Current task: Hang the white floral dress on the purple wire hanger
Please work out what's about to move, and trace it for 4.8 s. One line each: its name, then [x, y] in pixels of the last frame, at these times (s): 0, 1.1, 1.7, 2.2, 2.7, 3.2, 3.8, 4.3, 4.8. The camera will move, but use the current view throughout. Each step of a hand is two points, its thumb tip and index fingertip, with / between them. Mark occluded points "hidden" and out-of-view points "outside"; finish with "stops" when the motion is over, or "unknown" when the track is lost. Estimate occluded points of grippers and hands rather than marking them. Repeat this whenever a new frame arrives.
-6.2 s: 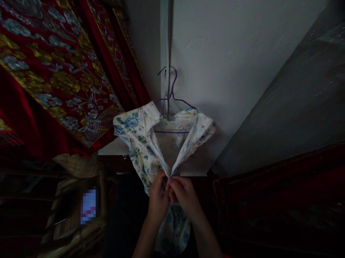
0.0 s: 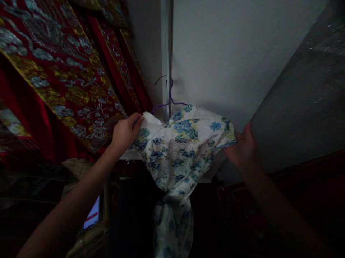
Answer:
white floral dress: [178, 161] [188, 164] [124, 211] [166, 156] [167, 164] [154, 168] [160, 168] [165, 167] [161, 164]
purple wire hanger: [170, 105] [186, 101] [122, 159] [161, 96] [162, 113] stops
left hand: [142, 119]/[142, 120] [165, 108]/[163, 111] [141, 118]/[158, 135] [126, 166]/[148, 163] [151, 183]/[154, 179] [155, 202]/[151, 184] [144, 189]/[139, 179] [163, 184]/[165, 192] [168, 187]/[167, 196]

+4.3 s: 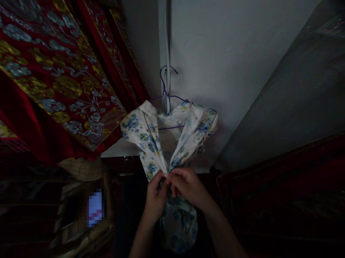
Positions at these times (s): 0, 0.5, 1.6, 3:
white floral dress: [170, 161] [166, 159] [176, 158] [171, 176]
left hand: [169, 178]/[171, 186] [173, 181]/[173, 189] [130, 145]/[133, 150] [142, 173]/[141, 178]
right hand: [167, 176]/[168, 185] [172, 98]/[172, 106] [163, 159]/[168, 166] [177, 129]/[173, 130]

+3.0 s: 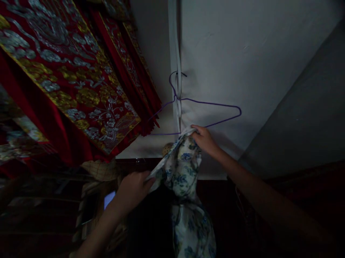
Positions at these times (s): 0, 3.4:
white floral dress: [183, 183] [183, 160]
purple wire hanger: [181, 110] [205, 107]
left hand: [153, 177]/[152, 182] [152, 142]/[168, 143]
right hand: [190, 133]/[185, 134] [219, 136]/[227, 116]

